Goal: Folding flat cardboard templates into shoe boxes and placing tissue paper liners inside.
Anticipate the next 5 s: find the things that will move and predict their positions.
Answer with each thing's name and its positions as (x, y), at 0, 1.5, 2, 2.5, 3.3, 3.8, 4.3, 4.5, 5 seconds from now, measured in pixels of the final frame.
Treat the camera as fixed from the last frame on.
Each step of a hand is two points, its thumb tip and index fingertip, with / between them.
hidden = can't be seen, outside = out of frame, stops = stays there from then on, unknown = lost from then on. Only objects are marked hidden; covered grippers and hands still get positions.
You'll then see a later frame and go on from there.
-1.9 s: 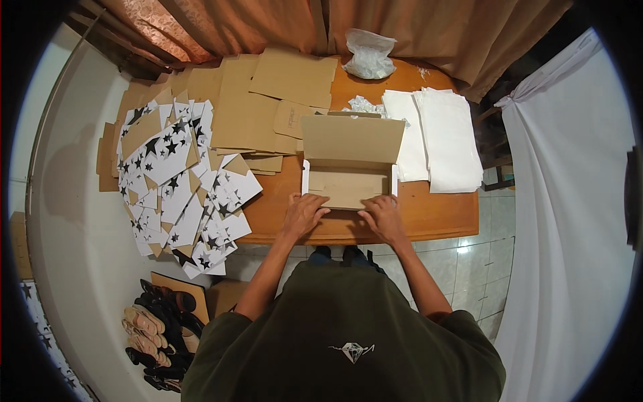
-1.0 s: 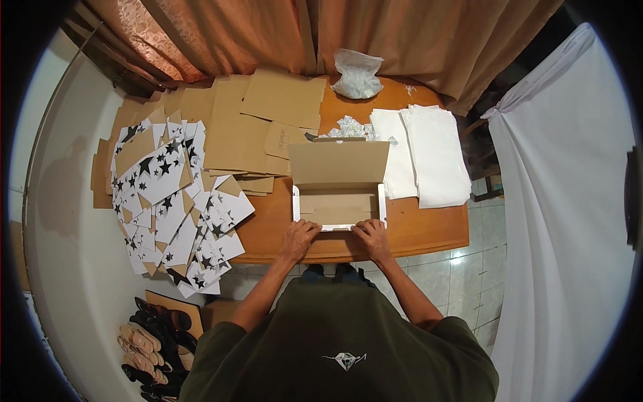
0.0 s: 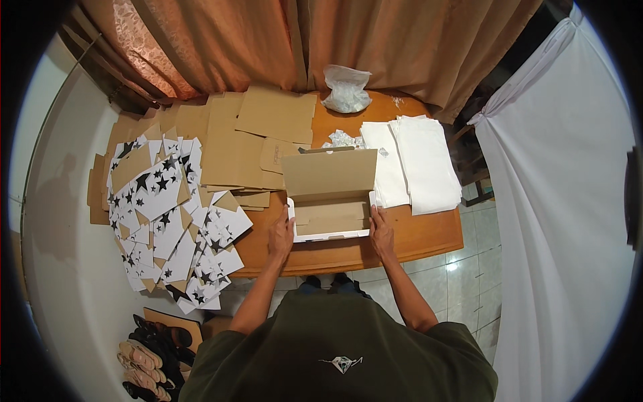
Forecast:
star-patterned cardboard shoe box: (331, 206) (324, 176) stops
white tissue paper sheet: (428, 165) (486, 156) (478, 150) (475, 142) (497, 144) (440, 177) (323, 216) (321, 218) (325, 215)
left hand: (290, 220)/(287, 211) (476, 178)/(466, 174) (464, 142)/(453, 139) (459, 138)/(452, 132) (497, 147)/(485, 139) (375, 203)/(392, 183) (283, 233)/(272, 220) (278, 226)/(266, 213) (307, 218)/(304, 206)
right hand: (372, 220)/(373, 206) (492, 188)/(493, 183) (490, 147)/(491, 142) (482, 141)/(485, 133) (497, 168)/(483, 177) (465, 183)/(451, 168) (363, 216)/(367, 206) (361, 217)/(371, 207) (338, 214)/(344, 197)

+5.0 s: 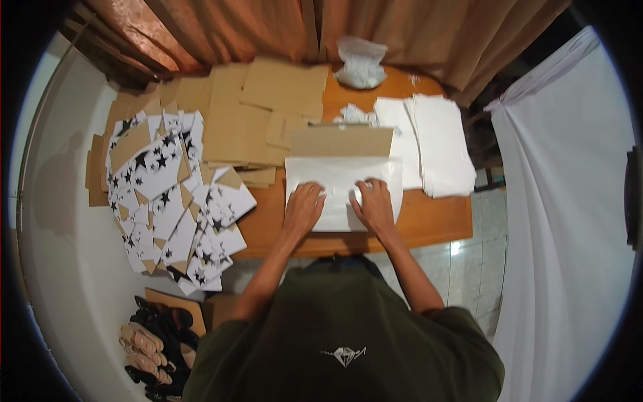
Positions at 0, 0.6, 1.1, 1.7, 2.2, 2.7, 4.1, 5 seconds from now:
small silica gel packet: (398, 131) (398, 131) (398, 131) (398, 131) (398, 131) (398, 131) (398, 131) (413, 140)
left hand: (321, 196)/(318, 183) (336, 198)/(332, 178) (334, 191)/(333, 170) (325, 182)/(333, 164) (323, 182)/(334, 164) (342, 176)/(338, 159) (450, 104)/(443, 102) (456, 102)/(452, 101)
right hand: (357, 194)/(365, 175) (348, 190)/(350, 178) (350, 189)/(349, 170) (356, 177)/(351, 174) (359, 174)/(348, 166) (362, 179)/(356, 164) (459, 103)/(457, 101) (455, 104)/(456, 103)

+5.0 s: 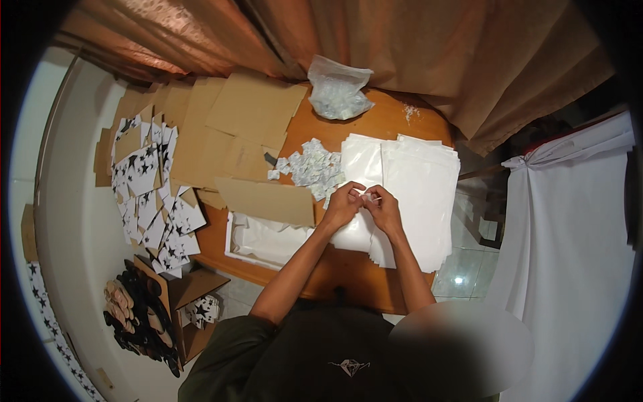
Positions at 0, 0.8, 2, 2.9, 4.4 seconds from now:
star-patterned cardboard shoe box: (267, 229) (267, 229) (253, 237) (263, 238) (266, 234)
left hand: (364, 197)/(362, 193) (197, 271)/(195, 256) (163, 267)/(161, 264) (198, 299)/(199, 295) (200, 290)/(199, 285)
right hand: (363, 199)/(368, 196) (203, 271)/(207, 261) (172, 277)/(168, 271) (207, 307)/(205, 305) (210, 298)/(206, 291)

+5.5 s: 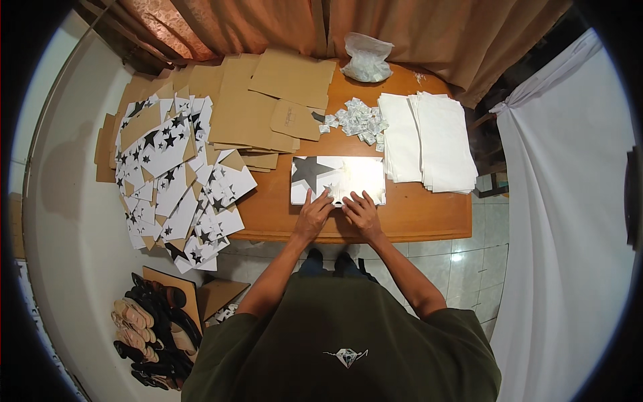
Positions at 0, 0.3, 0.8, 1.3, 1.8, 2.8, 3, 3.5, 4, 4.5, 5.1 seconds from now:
left hand: (329, 212)/(333, 207) (330, 209)/(332, 205) (329, 212)/(336, 204) (328, 209)/(333, 201) (329, 209)/(335, 202) (327, 210)/(334, 204) (325, 212)/(332, 204) (326, 210)/(333, 203) (333, 209)/(339, 169) (330, 206)/(336, 171) (324, 203)/(333, 180)
right hand: (348, 215)/(343, 206) (349, 213)/(344, 204) (348, 211)/(344, 203) (347, 210)/(342, 203) (348, 209)/(344, 202) (345, 205)/(341, 200) (344, 207)/(340, 201) (342, 205)/(341, 197) (345, 210)/(343, 200) (345, 207)/(340, 200) (340, 201)/(339, 194)

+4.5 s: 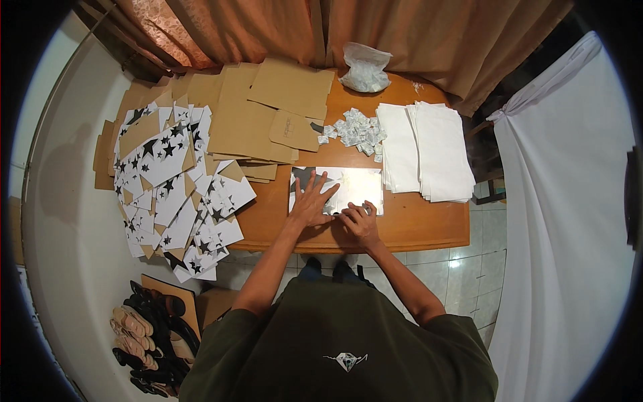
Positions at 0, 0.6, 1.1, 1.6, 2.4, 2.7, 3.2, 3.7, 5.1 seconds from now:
star-patterned cardboard shoe box: (336, 191) (337, 190) (334, 189) (338, 189) (337, 186) (335, 179) (319, 171) (216, 295) outside
left hand: (332, 221)/(338, 187) (325, 218)/(334, 195) (327, 218)/(331, 197) (332, 218)/(337, 200) (345, 234)/(329, 211) (347, 237)/(314, 201) (349, 289)/(285, 260) outside unknown
right hand: (346, 222)/(342, 215) (341, 217)/(340, 210) (341, 218)/(341, 207) (344, 218)/(345, 212) (372, 203)/(385, 188) (371, 213)/(381, 195) (401, 257)/(418, 205) outside unknown

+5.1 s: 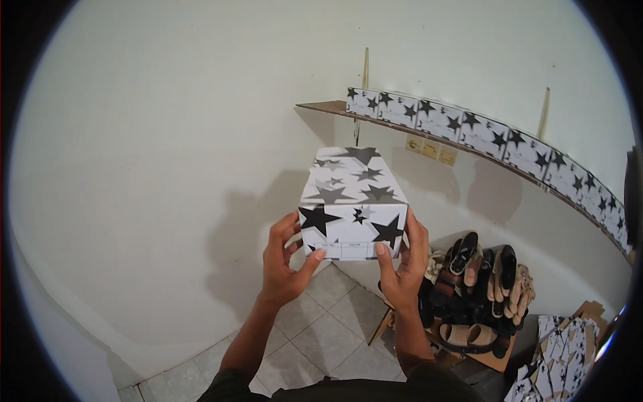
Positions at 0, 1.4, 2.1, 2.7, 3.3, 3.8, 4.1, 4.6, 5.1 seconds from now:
star-patterned cardboard shoe box: (353, 204) (331, 92) (351, 97) (358, 95) (352, 92) (352, 92) (352, 92) (352, 92) hidden
left hand: (319, 253)/(297, 214) (267, 89)/(266, 82) (279, 88)/(279, 82) (286, 91)/(289, 86) (289, 114)/(298, 112) (340, 206)/(357, 214) (388, 290)/(407, 299) (526, 340)/(529, 342) (586, 353)/(585, 352)
right hand: (381, 244)/(410, 211) (277, 87)/(276, 80) (285, 87)/(285, 81) (287, 90)/(292, 87) (297, 119)/(307, 115) (330, 250)/(345, 261) (365, 352)/(382, 367) (513, 390)/(522, 395) unknown

